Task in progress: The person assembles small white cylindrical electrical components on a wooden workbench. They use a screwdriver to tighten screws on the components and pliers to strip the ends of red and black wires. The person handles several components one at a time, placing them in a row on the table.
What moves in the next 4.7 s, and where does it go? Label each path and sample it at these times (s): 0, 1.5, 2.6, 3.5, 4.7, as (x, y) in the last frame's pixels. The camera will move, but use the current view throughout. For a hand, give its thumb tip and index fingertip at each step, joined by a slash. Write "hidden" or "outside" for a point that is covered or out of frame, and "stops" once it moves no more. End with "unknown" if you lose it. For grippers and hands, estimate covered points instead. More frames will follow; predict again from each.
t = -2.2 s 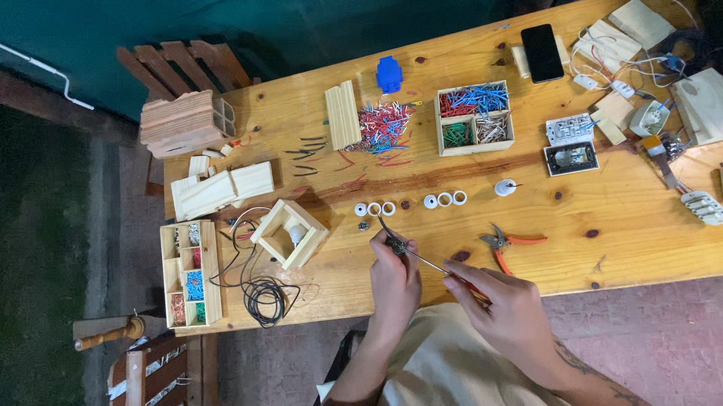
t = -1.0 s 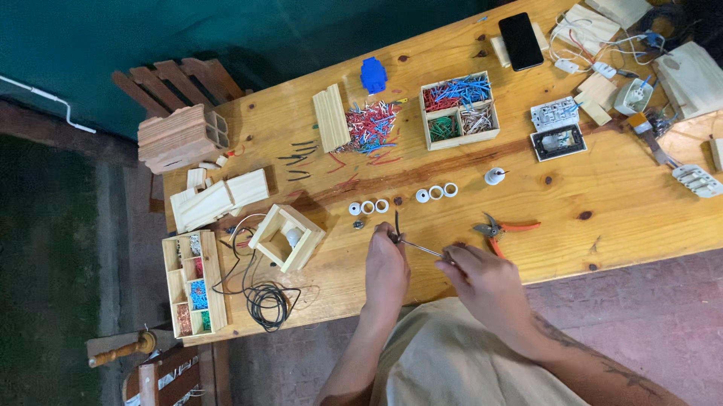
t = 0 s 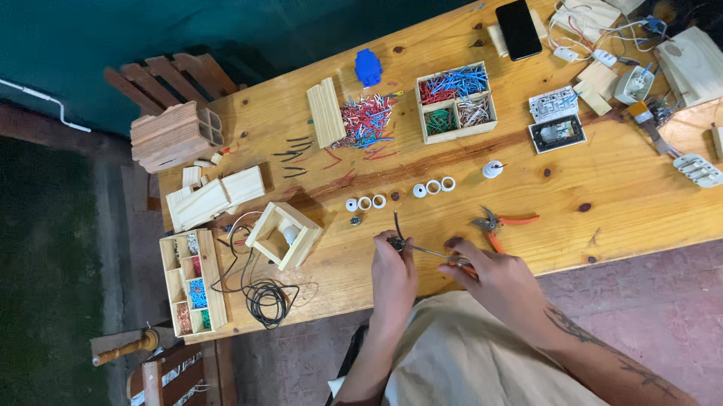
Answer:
orange-handled screwdriver: (445, 258) (537, 214) (507, 238) (386, 250) (436, 263)
metal lamp socket core: (396, 242) (419, 232) (423, 206) stops
short black wire: (396, 223) (510, 208) (509, 224) (417, 226) hidden
left hand: (411, 243)/(399, 237) (425, 233)/(420, 227) (473, 241)/(479, 245) (374, 259)/(385, 272) (293, 179)/(288, 174)
right hand: (449, 266)/(452, 249) (515, 212)/(514, 211) (484, 242)/(485, 238) (371, 250)/(369, 247) (427, 259)/(431, 271)

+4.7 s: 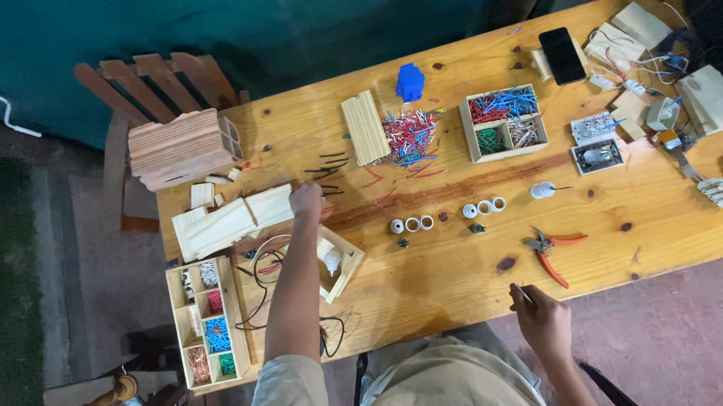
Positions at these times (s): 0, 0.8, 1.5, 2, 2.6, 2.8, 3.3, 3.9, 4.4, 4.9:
orange-handled screwdriver: (525, 295) (603, 257) (605, 225) (620, 233) stops
white lamp holder cap: (543, 189) (543, 189) (546, 193) (566, 223) (541, 248) (532, 257) (509, 280) (516, 286) (515, 261) (519, 255)
left hand: (320, 199)/(314, 193) (506, 246)/(504, 233) (549, 201)/(530, 193) (551, 236)/(539, 234) (498, 256)/(500, 253) (504, 266)/(499, 262) (513, 289)/(512, 281) (523, 299)/(521, 290) (518, 270)/(506, 254) (526, 263)/(509, 244)
right hand: (513, 291)/(516, 303) (591, 266)/(591, 266) (606, 234)/(614, 231) (569, 227)/(568, 222) (515, 245)/(526, 256) (510, 248)/(524, 260) (514, 286)/(507, 276) (518, 290)/(514, 279) (534, 215)/(537, 199) (541, 200)/(547, 182)

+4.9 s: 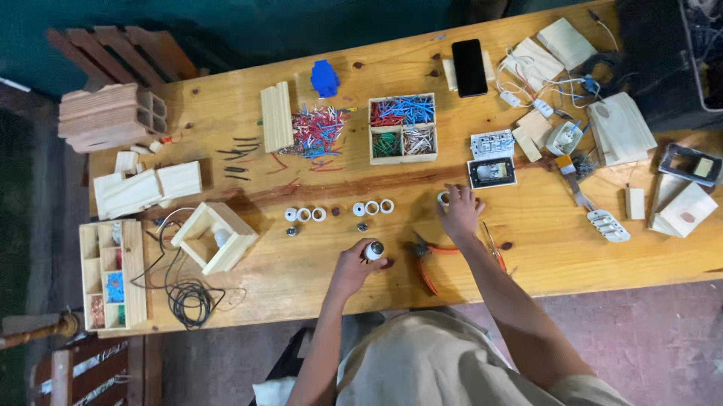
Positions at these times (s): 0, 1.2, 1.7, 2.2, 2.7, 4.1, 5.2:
white lamp holder cap: (372, 254) hidden hidden (355, 270) (356, 268) (350, 261) (366, 263)
metal lamp socket core with red wire: (376, 248) hidden (367, 275) hidden hidden hidden (372, 262)
left hand: (385, 263)/(377, 243) (386, 268)/(380, 271) (372, 302)/(376, 293) (366, 279)/(358, 272) (361, 275)/(358, 273) (355, 267)/(348, 265) (386, 273)/(373, 267)
right hand: (439, 207)/(447, 190) (373, 250)/(396, 266) (358, 281)/(371, 271) (374, 273)/(374, 265) (360, 278)/(369, 262) (356, 263)/(364, 259) (428, 208)/(432, 198)

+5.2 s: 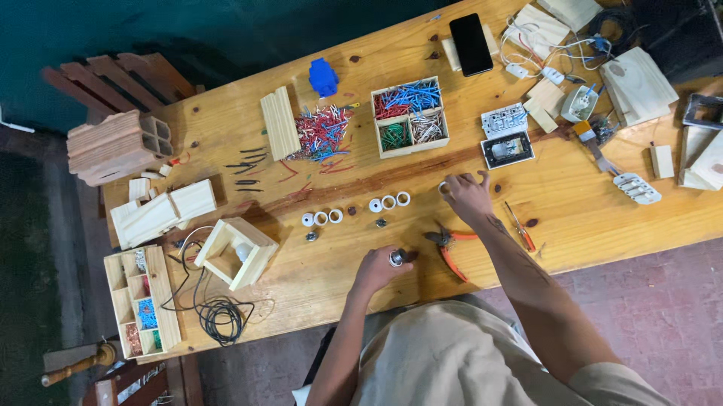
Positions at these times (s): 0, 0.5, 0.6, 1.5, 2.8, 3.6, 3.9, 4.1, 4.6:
orange-handled screwdriver: (520, 227) (520, 227) (520, 227) (520, 227) (520, 227) (520, 227) (520, 227) (516, 224) (428, 287)
white lamp holder cap: (394, 261) (405, 257) (406, 255) (406, 251) hidden (440, 193) stops
metal lamp socket core with red wire: (398, 258) (408, 254) (410, 251) (444, 245) (584, 244) (522, 243) (467, 248) (428, 253) (377, 257)
short black wire: hidden hidden hidden (424, 250) (549, 235) (515, 217) (455, 226) (414, 229) (360, 234)
left hand: (414, 268)/(399, 264) (424, 265)/(407, 259) (424, 263)/(407, 254) (422, 261)/(413, 249) (467, 200)/(460, 176) (530, 260)/(529, 234) (476, 258)/(467, 236) (441, 262)/(430, 240) (389, 264)/(381, 248)
right hand: (446, 196)/(449, 185) (453, 198)/(450, 182) (446, 201)/(447, 179) (445, 258)/(437, 238) (583, 251)/(584, 236) (529, 246)/(519, 243) (490, 238)/(489, 237) (525, 242)/(537, 234) (433, 295)/(437, 287)

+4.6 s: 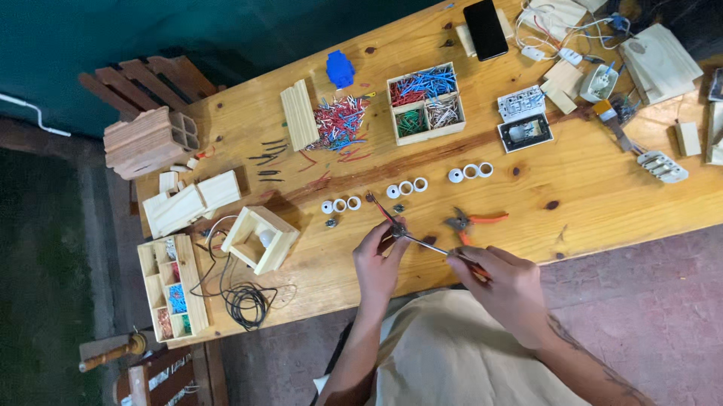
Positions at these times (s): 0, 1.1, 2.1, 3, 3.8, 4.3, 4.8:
orange-handled screwdriver: (447, 254) (427, 240) (434, 239) (435, 240) (432, 245) (429, 248) (415, 249)
metal lamp socket core with red wire: (396, 230) (386, 225) (383, 224) (384, 227) (380, 227) (383, 229) (371, 235)
short black wire: (380, 208) (369, 206) (366, 202) (368, 205) (366, 207) (368, 206) (354, 212)
left hand: (408, 237)/(400, 221) (398, 228)/(386, 214) (393, 227)/(382, 211) (393, 227)/(381, 214) (389, 230)/(378, 215) (391, 233)/(380, 218) (379, 238)/(369, 224)
right hand: (453, 261)/(457, 253) (440, 254)/(439, 249) (443, 250)/(449, 240) (446, 252)/(455, 244) (441, 259)/(442, 249) (435, 265)/(433, 244) (437, 246)/(454, 269)

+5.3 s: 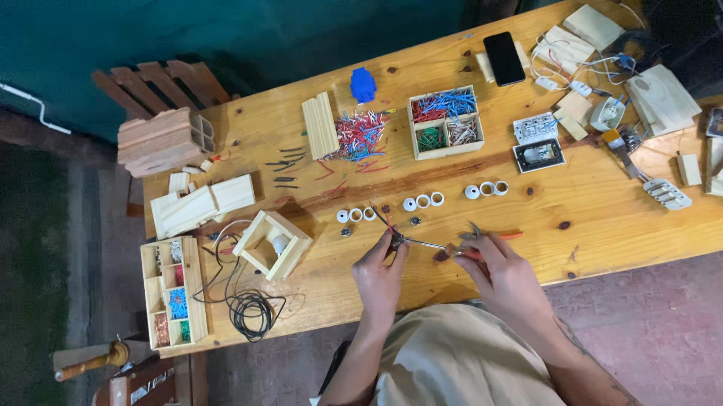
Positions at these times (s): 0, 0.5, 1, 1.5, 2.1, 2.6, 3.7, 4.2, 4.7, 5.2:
orange-handled screwdriver: (447, 249) (460, 252) (483, 248) (475, 230) (498, 243) (522, 218) hidden (329, 230) (414, 266) (471, 265)
metal lamp socket core with red wire: (396, 239) (409, 239) (425, 239) (449, 260) (472, 259) (480, 268) (282, 294) (287, 271) (366, 254) (419, 251)
short black wire: (381, 217) (397, 218) (411, 213) (450, 229) (484, 228) (510, 203) (293, 173) hidden hidden hidden
left hand: (404, 244)/(394, 230) (418, 243)/(408, 228) (436, 242)/(424, 228) (461, 267)/(458, 247) (487, 264)/(481, 249) (495, 269)/(477, 249) (295, 293)/(283, 287) (296, 267)/(286, 264) (382, 254)/(370, 237) (435, 250)/(418, 228)
right hand: (459, 260)/(462, 249) (464, 265)/(472, 246) (487, 259)/(485, 253) (454, 247)/(453, 242) (484, 246)/(483, 244) (510, 223)/(509, 224) (301, 176)/(298, 177) (323, 234)/(326, 231) (413, 275)/(408, 259) (475, 274)/(462, 257)

